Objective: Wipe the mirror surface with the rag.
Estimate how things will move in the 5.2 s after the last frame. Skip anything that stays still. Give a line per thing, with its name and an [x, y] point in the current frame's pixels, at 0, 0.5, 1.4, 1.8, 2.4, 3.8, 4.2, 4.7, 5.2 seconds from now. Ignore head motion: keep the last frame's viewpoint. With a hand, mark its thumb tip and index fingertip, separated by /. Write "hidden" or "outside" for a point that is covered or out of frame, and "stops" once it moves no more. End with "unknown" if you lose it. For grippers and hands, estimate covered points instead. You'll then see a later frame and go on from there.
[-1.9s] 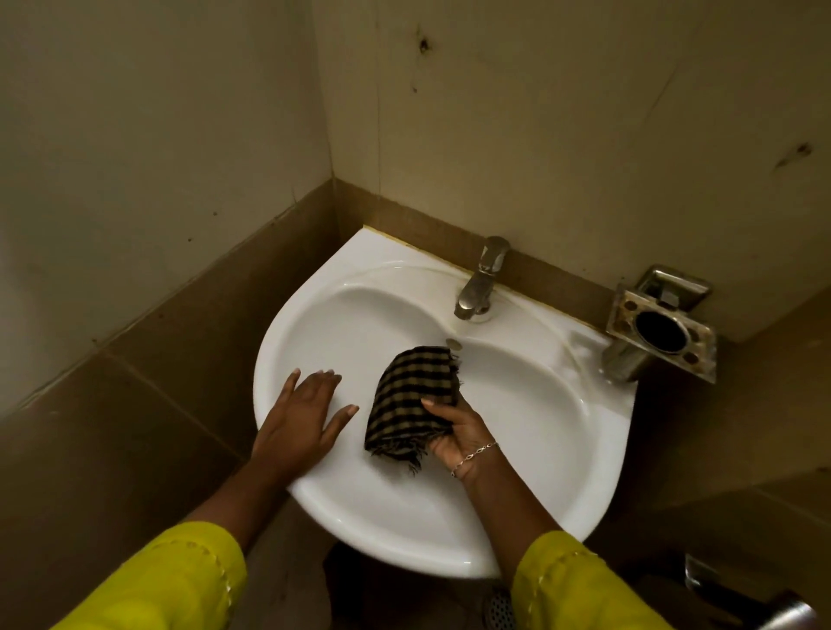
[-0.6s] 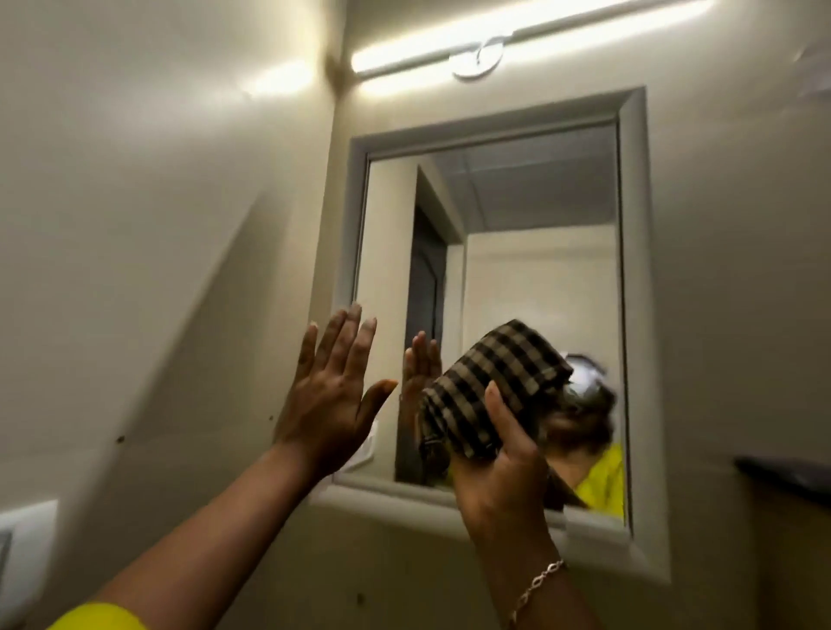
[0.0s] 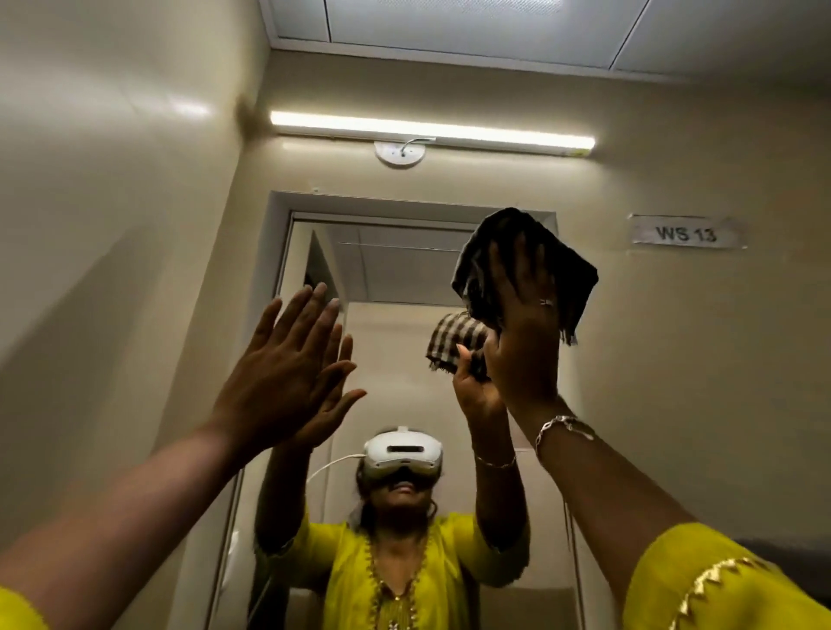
black and tan checkered rag: [523, 273] [507, 264] [507, 268] [509, 264] [503, 273] [333, 254] [372, 262] [466, 264] [510, 264]
left hand: [354, 349]/[332, 299] [353, 333]/[328, 292] [340, 353]/[311, 305] [324, 337]/[295, 288] [322, 339]/[283, 285] [305, 346]/[275, 306] [313, 352]/[275, 306] stops
right hand: [505, 308]/[495, 248] [490, 281]/[478, 235] [472, 269]/[477, 234] [471, 268]/[479, 229] [463, 267]/[479, 232] [283, 262]/[288, 220] [326, 268]/[328, 227] [425, 267]/[427, 227] [468, 265]/[478, 226]

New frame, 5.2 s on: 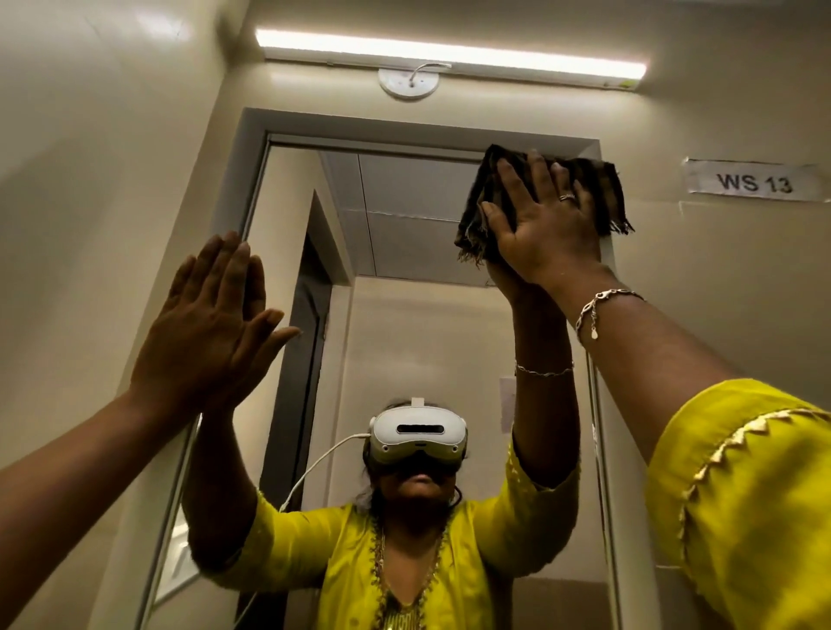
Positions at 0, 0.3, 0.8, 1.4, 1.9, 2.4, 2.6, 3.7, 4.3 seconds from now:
black and tan checkered rag: [541, 201] [556, 206] [499, 227] [339, 209] [315, 218] [407, 239] [465, 245] [457, 268] [316, 253]
left hand: [287, 304]/[244, 245] [286, 307]/[245, 244] [282, 305]/[238, 237] [281, 306]/[236, 239] [272, 299]/[229, 234] [293, 309]/[246, 242] [294, 310]/[246, 241] [291, 323]/[234, 240] [256, 300]/[224, 230]
right hand: [489, 203]/[502, 153] [503, 206]/[524, 159] [441, 215]/[467, 167] [272, 206]/[295, 153] [244, 226]/[258, 171] [346, 249]/[358, 194] [409, 254]/[420, 199] [391, 268]/[422, 223] [228, 264]/[251, 198]

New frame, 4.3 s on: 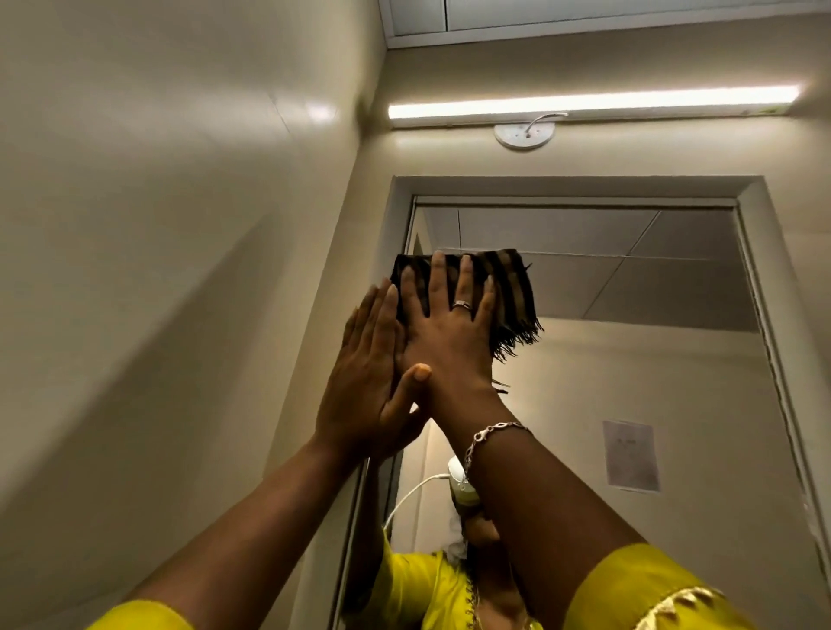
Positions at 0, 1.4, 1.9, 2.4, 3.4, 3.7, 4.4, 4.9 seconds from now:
black and tan checkered rag: [464, 304] [736, 335] [639, 358] [471, 336] [589, 364] [714, 366] [674, 407] [475, 380]
left hand: [432, 354]/[392, 287] [441, 387]/[395, 317] [444, 388]/[388, 315] [419, 377]/[382, 313] [441, 404]/[396, 323] [445, 394]/[395, 324] [434, 413]/[386, 332] [414, 402]/[385, 331]
right hand: [387, 315]/[407, 256] [675, 342]/[683, 284] [571, 350]/[602, 307] [399, 338]/[423, 280] [533, 376]/[539, 320] [653, 378]/[657, 317] [599, 400]/[632, 344] [406, 388]/[433, 332]

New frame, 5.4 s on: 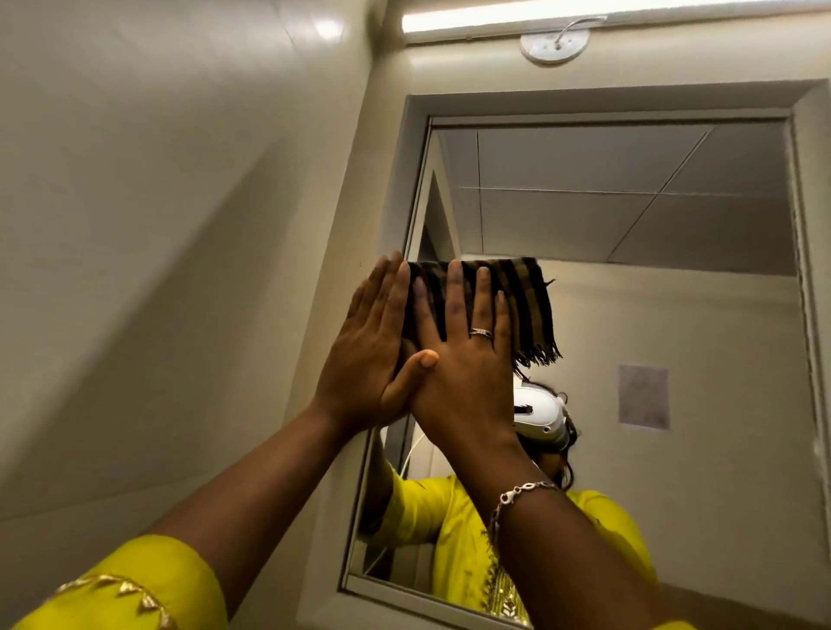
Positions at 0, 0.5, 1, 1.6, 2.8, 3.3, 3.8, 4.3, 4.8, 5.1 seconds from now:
black and tan checkered rag: [478, 317] [584, 356] [778, 383] [723, 430] [508, 415] [677, 452] [797, 498] [600, 494] [443, 450] [465, 475]
left hand: [439, 334]/[405, 265] [455, 375]/[410, 292] [450, 384]/[398, 303] [443, 375]/[391, 301] [426, 379]/[389, 311] [362, 434]/[335, 352] [452, 489]/[411, 385] [412, 463]/[371, 375] [395, 463]/[374, 381] [406, 462]/[374, 380]
right hand: [404, 336]/[430, 278] [520, 373]/[535, 310] [698, 390]/[708, 324] [637, 418]/[680, 358] [445, 429]/[463, 364] [603, 466]/[621, 395] [699, 490]/[736, 420] [512, 490]/[557, 423] [373, 475]/[405, 396] [401, 490]/[425, 420]

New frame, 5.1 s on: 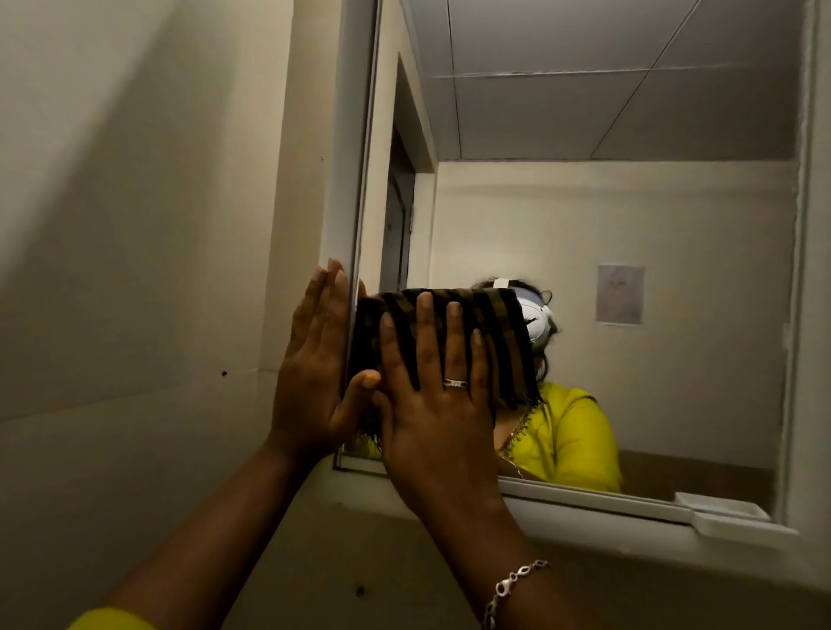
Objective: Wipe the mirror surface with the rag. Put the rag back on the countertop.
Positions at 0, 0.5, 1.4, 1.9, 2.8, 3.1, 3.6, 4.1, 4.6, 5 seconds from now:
black and tan checkered rag: [443, 356] [591, 384] [768, 441] [652, 432] [414, 444] [506, 480] [631, 494] [638, 520] [550, 594] [556, 610]
left hand: [382, 344]/[343, 273] [401, 365]/[344, 278] [388, 385]/[336, 312] [399, 381]/[332, 306] [366, 380]/[334, 311] [391, 388]/[342, 318] [391, 390]/[333, 321] [582, 470]/[554, 486] [530, 510]/[575, 519] [523, 510]/[586, 530]
right hand: [381, 376]/[399, 308] [525, 402]/[543, 331] [676, 451]/[717, 375] [554, 443]/[599, 373] [381, 501]/[351, 452] [484, 512]/[456, 493] [586, 532]/[583, 485] [604, 554]/[616, 472] [626, 585]/[555, 517] outside/[524, 599]

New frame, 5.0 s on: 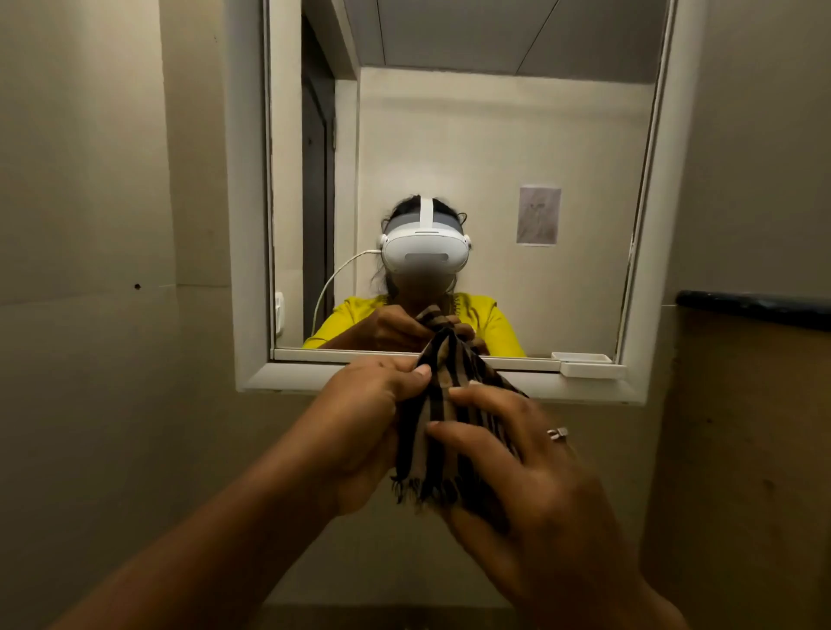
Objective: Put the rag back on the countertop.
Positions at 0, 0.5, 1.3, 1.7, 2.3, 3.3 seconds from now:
black and tan checkered rag: [453, 422] [453, 439] [818, 424] outside outside outside
left hand: [432, 364]/[478, 369] [443, 385]/[482, 395] [721, 490]/[686, 438] outside [791, 216]/[808, 207] outside/[829, 296]
right hand: [424, 483]/[429, 417] [436, 462]/[420, 403] outside/[794, 341] outside outside outside

